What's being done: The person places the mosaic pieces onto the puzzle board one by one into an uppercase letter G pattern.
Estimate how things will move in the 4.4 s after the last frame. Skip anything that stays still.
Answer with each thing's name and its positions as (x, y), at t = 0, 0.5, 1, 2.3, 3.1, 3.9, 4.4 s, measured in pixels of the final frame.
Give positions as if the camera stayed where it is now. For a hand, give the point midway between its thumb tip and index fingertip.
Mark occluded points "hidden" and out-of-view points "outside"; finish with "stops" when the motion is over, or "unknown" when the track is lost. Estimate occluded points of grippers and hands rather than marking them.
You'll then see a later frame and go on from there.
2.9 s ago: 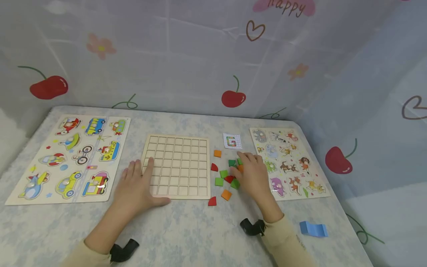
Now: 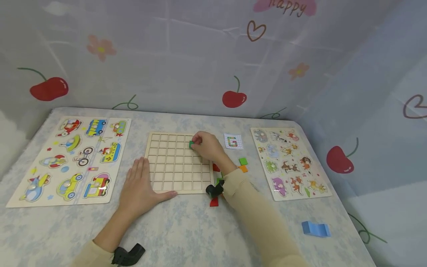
orange square piece: (220, 153) (220, 153) (220, 153) (218, 154) (184, 144) (180, 144) (180, 144)
right hand: (194, 144) (189, 144) (189, 146) (220, 156) (186, 144) (181, 144) (192, 144)

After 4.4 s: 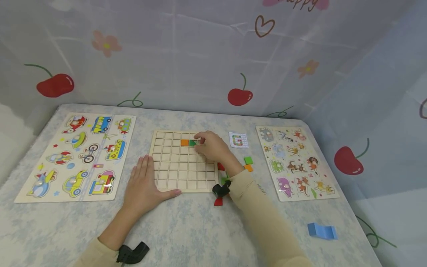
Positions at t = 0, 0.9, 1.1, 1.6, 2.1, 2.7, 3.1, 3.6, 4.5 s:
light green square piece: (248, 160) (248, 159) (248, 160) (244, 155) (240, 155) (213, 143) (185, 141) (177, 140) (176, 142)
right hand: (196, 142) (252, 158) (252, 160) (246, 158) (242, 155) (214, 143) (187, 141) (178, 141) (209, 146)

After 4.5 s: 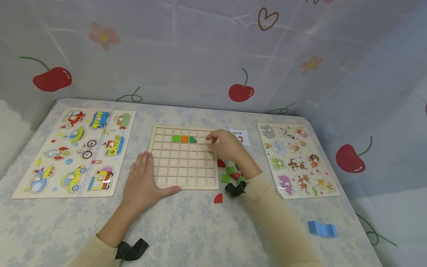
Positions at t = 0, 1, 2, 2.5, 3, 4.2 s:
dark green quarter-circle piece: hidden (239, 162) (233, 160) (232, 158) (210, 145) (168, 137)
right hand: (209, 143) (240, 165) (236, 160) (236, 160) (213, 146) (171, 137)

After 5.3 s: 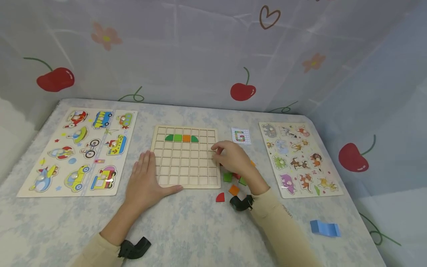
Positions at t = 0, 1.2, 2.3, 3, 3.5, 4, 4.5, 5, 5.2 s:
light green square piece: hidden (232, 169) (232, 164) (230, 158) (191, 146) (169, 143) stops
right hand: (213, 153) (233, 170) (233, 166) (231, 161) (193, 146) (171, 144) (168, 145) (180, 147) (198, 149)

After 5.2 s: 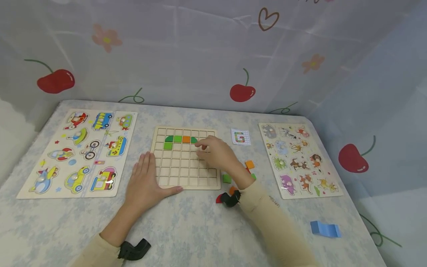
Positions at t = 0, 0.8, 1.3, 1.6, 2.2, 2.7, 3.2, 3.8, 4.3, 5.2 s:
orange square piece: (250, 165) (250, 164) (251, 163) (251, 161) (217, 150) (177, 148) (169, 150) stops
right hand: (198, 150) (253, 166) (253, 165) (252, 163) (218, 151) (179, 148) (170, 150) (177, 152) (222, 161) (231, 177)

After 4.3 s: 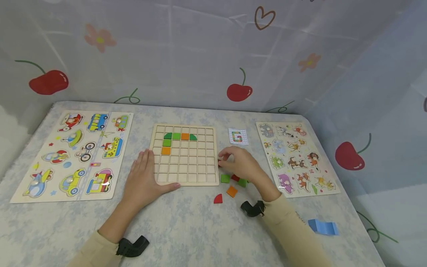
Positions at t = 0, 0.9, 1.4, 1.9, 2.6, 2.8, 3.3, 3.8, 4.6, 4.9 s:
light green square piece: (225, 178) (226, 176) (203, 159) (168, 158) stops
right hand: (219, 161) (229, 177) (205, 160) (170, 158) (167, 160) (171, 159) (211, 158) (223, 165) stops

